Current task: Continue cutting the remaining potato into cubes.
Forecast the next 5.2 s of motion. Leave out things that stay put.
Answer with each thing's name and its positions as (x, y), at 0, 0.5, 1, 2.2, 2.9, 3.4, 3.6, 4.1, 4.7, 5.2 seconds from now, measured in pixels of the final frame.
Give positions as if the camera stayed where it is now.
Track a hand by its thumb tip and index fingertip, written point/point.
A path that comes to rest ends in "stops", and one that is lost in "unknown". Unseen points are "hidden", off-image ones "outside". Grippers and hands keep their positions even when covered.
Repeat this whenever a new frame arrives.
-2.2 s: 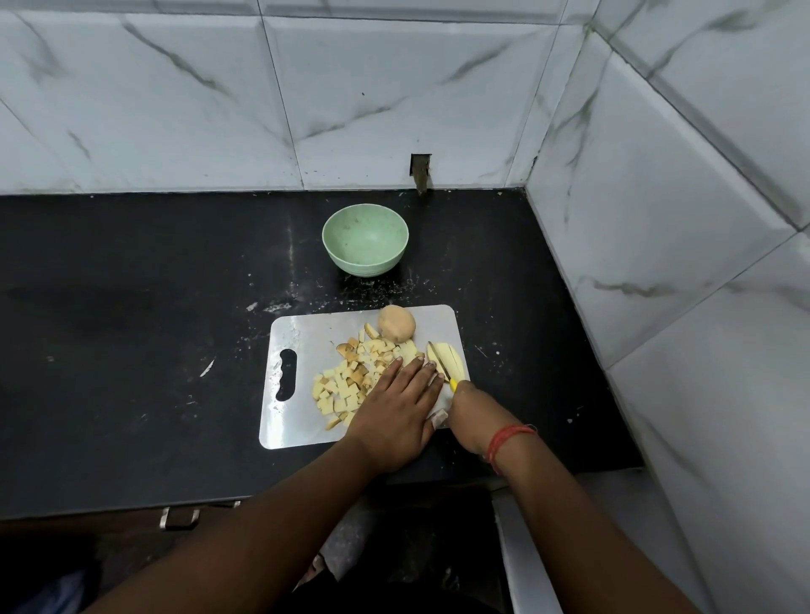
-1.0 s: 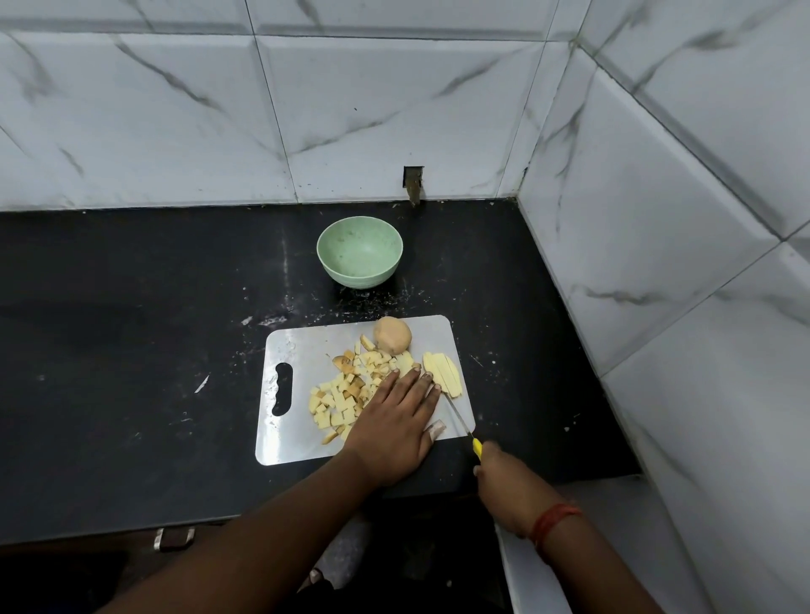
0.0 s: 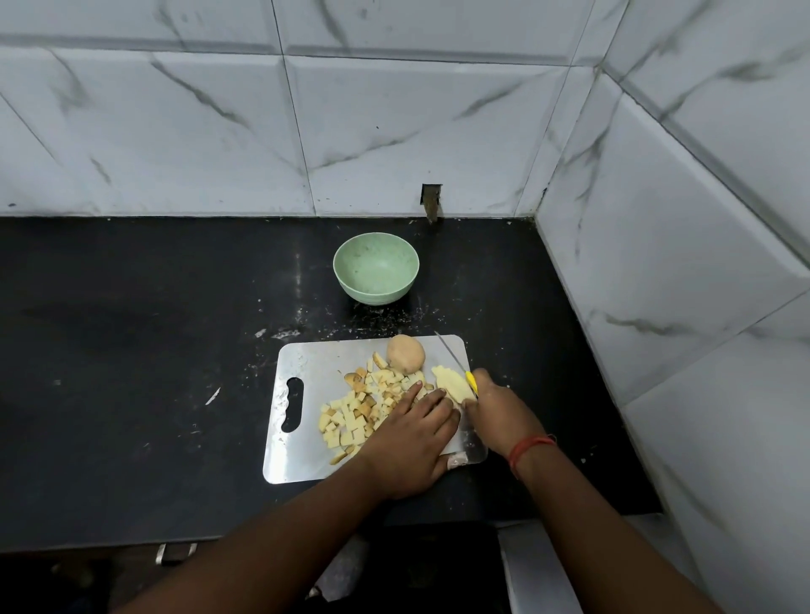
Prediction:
yellow-handled knife: (466, 371) (455, 352) (480, 356) (487, 452) (467, 438) (465, 442) (465, 448) (489, 445) (503, 435) (499, 422)
pile of potato cubes: (362, 405) (362, 405) (362, 405) (362, 405) (362, 405) (362, 405) (362, 405) (362, 405) (356, 397) (350, 393)
bunch of potato strips: (453, 384) (445, 368) stops
left hand: (458, 456)/(451, 412) (462, 447)/(461, 412) (469, 438)/(461, 400) (446, 445)/(434, 404) (447, 445)/(435, 404) (443, 441)/(433, 404) (443, 441)/(435, 405) (442, 443)/(433, 410) (439, 437)/(440, 397) (418, 429)/(427, 398)
right hand: (467, 397)/(471, 383) (462, 375)/(462, 350) (473, 380)/(477, 369) (493, 486)/(494, 475) (475, 468)/(477, 456) (474, 477)/(476, 459) (474, 486)/(476, 468) (486, 468)/(492, 474) (498, 455)/(501, 462) (494, 444)/(502, 453)

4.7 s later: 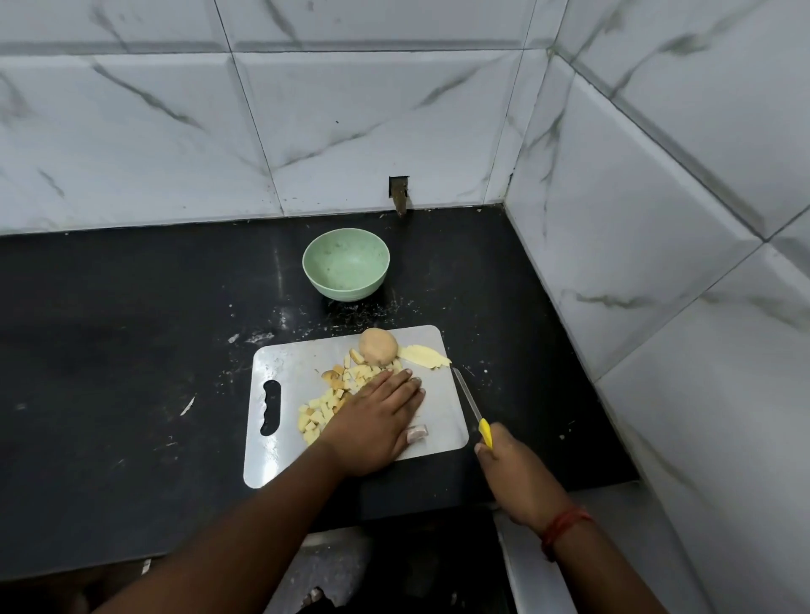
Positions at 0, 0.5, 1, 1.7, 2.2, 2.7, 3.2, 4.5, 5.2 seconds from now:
yellow-handled knife: (481, 419) (476, 407) (466, 400) (468, 400) (474, 418) (470, 442) (465, 441) (454, 437) (458, 435)
potato strip: hidden hidden hidden (442, 381) (433, 387) (430, 387) (429, 387) stops
left hand: (420, 427)/(419, 388) (399, 421)/(406, 390) (445, 408)/(422, 369) (444, 417)/(429, 381) (427, 431)/(415, 390) (423, 429)/(412, 391) (425, 429)/(414, 391) (420, 427)/(411, 393) (419, 425)/(409, 390)
right hand: (477, 439)/(480, 446) (473, 429)/(481, 437) (470, 420)/(472, 425) (468, 420)/(471, 424) (473, 439)/(481, 445) (476, 472)/(477, 470) (471, 468)/(472, 464) (463, 464)/(464, 453) (465, 463)/(466, 448)

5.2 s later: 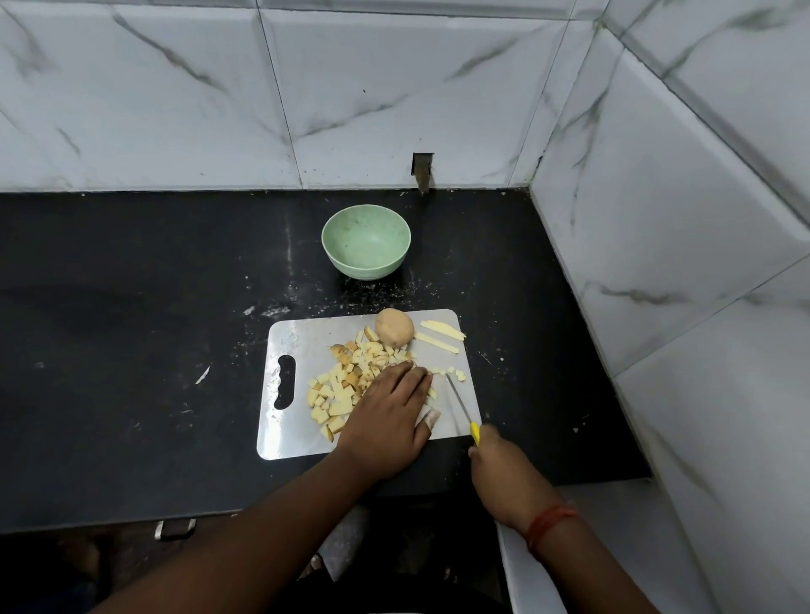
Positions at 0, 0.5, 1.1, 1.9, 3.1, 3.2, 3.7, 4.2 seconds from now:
yellow-handled knife: (471, 422) (459, 420) (500, 407) (503, 400) (487, 404) (484, 399) (480, 402) (465, 400)
potato strip: (437, 343) (437, 343) (437, 343) (446, 347) (445, 366) stops
left hand: (432, 409)/(423, 374) (432, 410)/(424, 376) (462, 417)/(464, 379) (444, 397)/(435, 357) (437, 413)/(425, 374) stops
right hand: (477, 450)/(478, 434) (466, 451)/(468, 441) (490, 432)/(499, 443) (493, 423)/(501, 435) (486, 425)/(491, 431) (490, 422)/(491, 423) (488, 430)/(486, 429) (476, 424)/(474, 424)

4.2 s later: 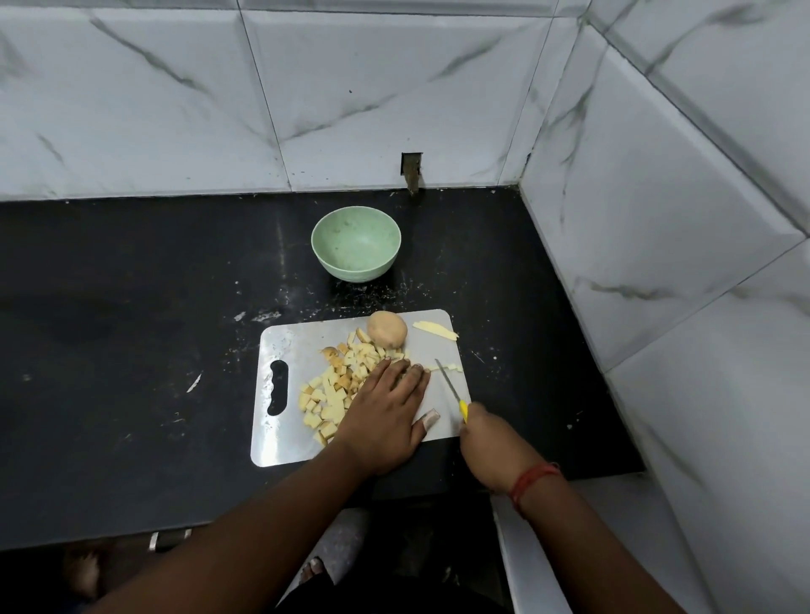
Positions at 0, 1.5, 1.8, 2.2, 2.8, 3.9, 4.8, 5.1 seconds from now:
yellow-handled knife: (459, 400) (458, 422) (468, 398) (502, 384) (499, 383) (485, 397) (475, 414) (470, 402)
bunch of potato strips: (435, 330) (435, 330) (435, 330) (435, 330) (444, 331) (452, 358) (441, 375) (439, 372)
left hand: (431, 410)/(420, 371) (426, 405)/(416, 372) (428, 407)/(418, 371) (470, 406)/(467, 367) (465, 366)/(438, 333) (461, 392)/(444, 357) (428, 413)/(420, 378) (427, 413)/(420, 377)
right hand: (470, 424)/(469, 423) (462, 447)/(465, 445) (468, 422)/(471, 425) (496, 408)/(501, 417) (492, 404)/(496, 414) (479, 418)/(486, 428) (481, 444)/(480, 439) (479, 429)/(479, 428)

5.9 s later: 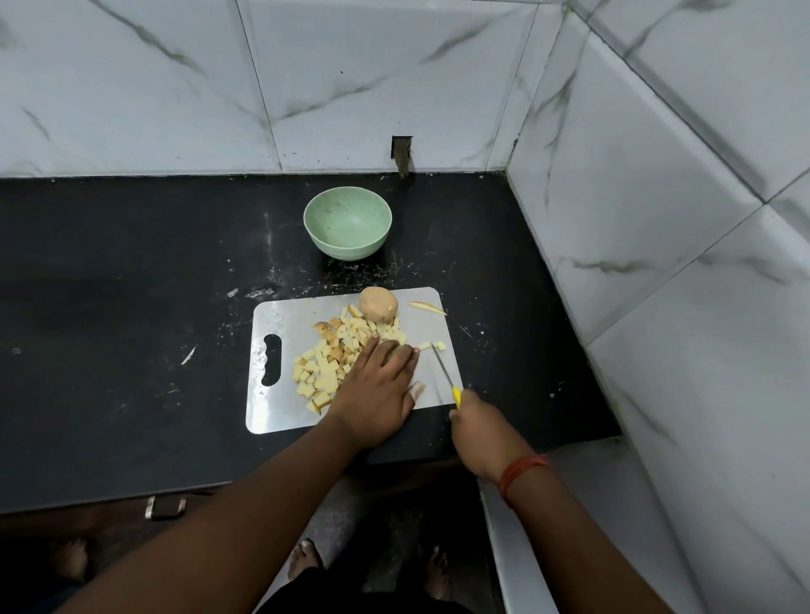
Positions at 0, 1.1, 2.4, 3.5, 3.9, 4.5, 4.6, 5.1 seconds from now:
yellow-handled knife: (453, 386) (456, 400) (471, 360) (460, 368) (451, 379) (450, 369) (448, 370) (468, 376)
thin potato strip with skin: (428, 308) (428, 308) (433, 334) (422, 335) (429, 337) stops
left hand: (417, 382)/(410, 349) (410, 381)/(404, 354) (432, 373)/(417, 337) (424, 370)/(412, 338) stops
right hand: (459, 412)/(463, 403) (456, 421)/(460, 429) (469, 377)/(472, 383) (466, 388)/(466, 393) (461, 405)/(459, 397) (460, 393)/(458, 389) (456, 396)/(456, 389) (464, 397)/(468, 407)

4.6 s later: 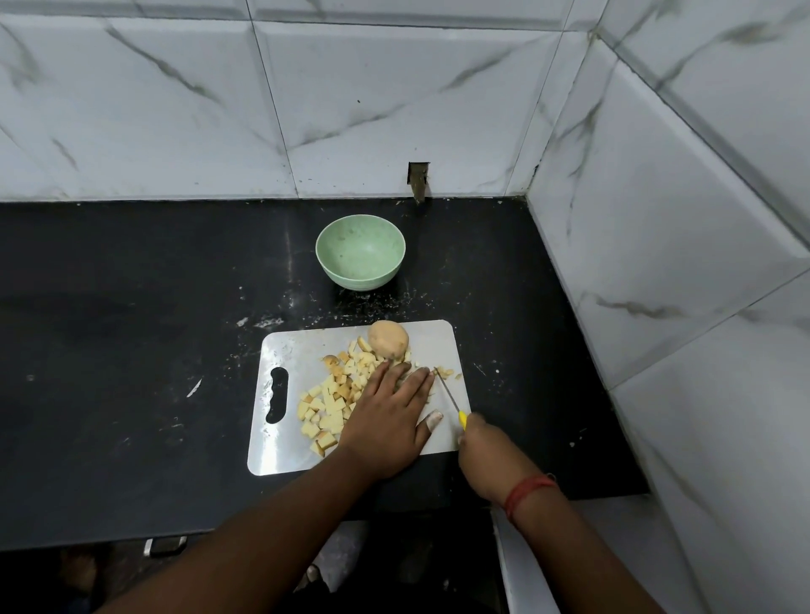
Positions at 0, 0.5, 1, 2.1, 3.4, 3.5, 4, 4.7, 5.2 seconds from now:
yellow-handled knife: (459, 411) (481, 421) (498, 409) (434, 338) (303, 332) (304, 331) (316, 315) (464, 336) (465, 321)
whole potato: (389, 339) (389, 339) (389, 339) (328, 352) (255, 367) (255, 368) (271, 368) (414, 360) (409, 360)
pile of potato cubes: (338, 396) (338, 396) (338, 396) (378, 387) (330, 410) (331, 411) (328, 409) (344, 396) (344, 396)
left hand: (436, 411)/(426, 373) (433, 409)/(418, 374) (459, 422)/(447, 377) (336, 347)/(328, 335) (232, 353)/(267, 358) (233, 352)/(266, 358) (274, 361)/(287, 360) (411, 378)/(418, 335) (311, 351)/(302, 358)
right hand: (468, 441)/(468, 432) (476, 446)/(480, 457) (487, 432)/(494, 447) (429, 356)/(423, 345) (309, 348)/(307, 345) (309, 349)/(308, 347) (323, 335)/(317, 330) (432, 345)/(438, 339) (432, 334)/(438, 330)

